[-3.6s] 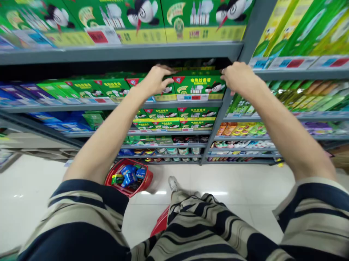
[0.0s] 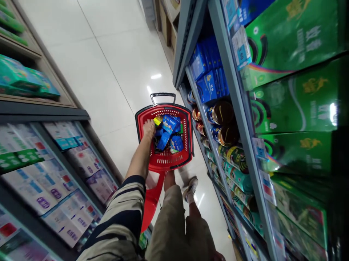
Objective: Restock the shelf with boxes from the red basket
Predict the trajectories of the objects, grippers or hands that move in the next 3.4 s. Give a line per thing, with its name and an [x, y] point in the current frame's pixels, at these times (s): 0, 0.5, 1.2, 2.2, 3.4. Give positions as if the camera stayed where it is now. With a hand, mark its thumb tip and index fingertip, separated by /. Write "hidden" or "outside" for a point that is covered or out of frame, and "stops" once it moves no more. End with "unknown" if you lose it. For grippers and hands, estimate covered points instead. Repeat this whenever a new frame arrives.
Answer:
green mosquito repellent box: [159, 121] [155, 134] hidden hidden hidden
left hand: [157, 129]/[152, 122] [150, 140]/[147, 141] unknown

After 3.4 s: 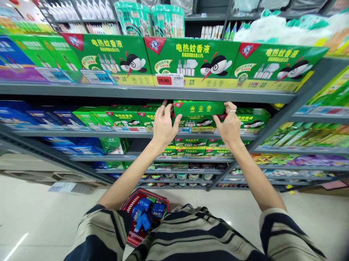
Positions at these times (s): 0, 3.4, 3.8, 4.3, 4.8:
green mosquito repellent box: [198, 115] hidden [211, 165] [198, 121] [197, 117]

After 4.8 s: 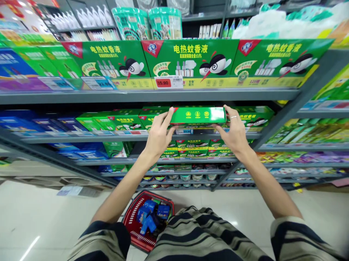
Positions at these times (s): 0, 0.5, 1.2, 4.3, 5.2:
blue mosquito repellent box: hidden hidden hidden [155, 218] [192, 194]
left hand: [175, 126]/[173, 107] [177, 125]/[177, 111] [185, 122]/[181, 107] [150, 224]/[153, 224] [178, 206]/[179, 199]
right hand: [215, 124]/[224, 105] [211, 123]/[211, 110] [206, 125]/[207, 104] unknown

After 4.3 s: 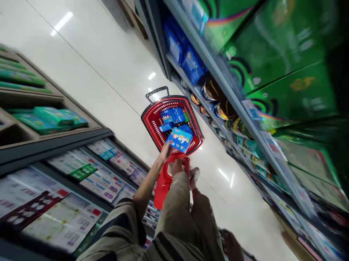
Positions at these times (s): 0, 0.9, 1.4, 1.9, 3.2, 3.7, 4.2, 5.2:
blue mosquito repellent box: [179, 138] outside hidden hidden hidden hidden hidden hidden
left hand: [172, 140]/[175, 140] outside unknown

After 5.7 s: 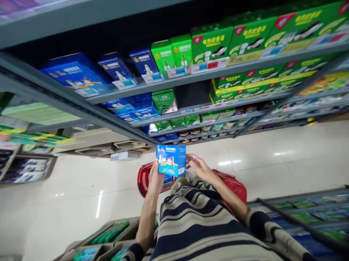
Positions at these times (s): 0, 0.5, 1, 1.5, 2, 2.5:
blue mosquito repellent box: [171, 160] [169, 165] [111, 130] [52, 86] outside [48, 72]
left hand: [160, 160]/[164, 156] [155, 166]/[158, 154] [89, 140]/[93, 122] [36, 98]/[44, 82] outside [34, 79]/[28, 63]
right hand: [189, 163]/[185, 158] [176, 166]/[182, 156] [118, 135]/[128, 117] [55, 97]/[75, 62] outside/[11, 17] [54, 87]/[63, 44]

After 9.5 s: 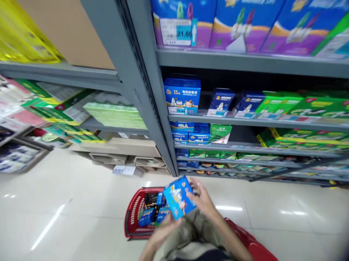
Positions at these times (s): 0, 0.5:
blue mosquito repellent box: [181, 197] [190, 164]
left hand: [179, 218]/[181, 199] [175, 172]/[176, 151]
right hand: [188, 194]/[190, 178] [210, 171]/[212, 137]

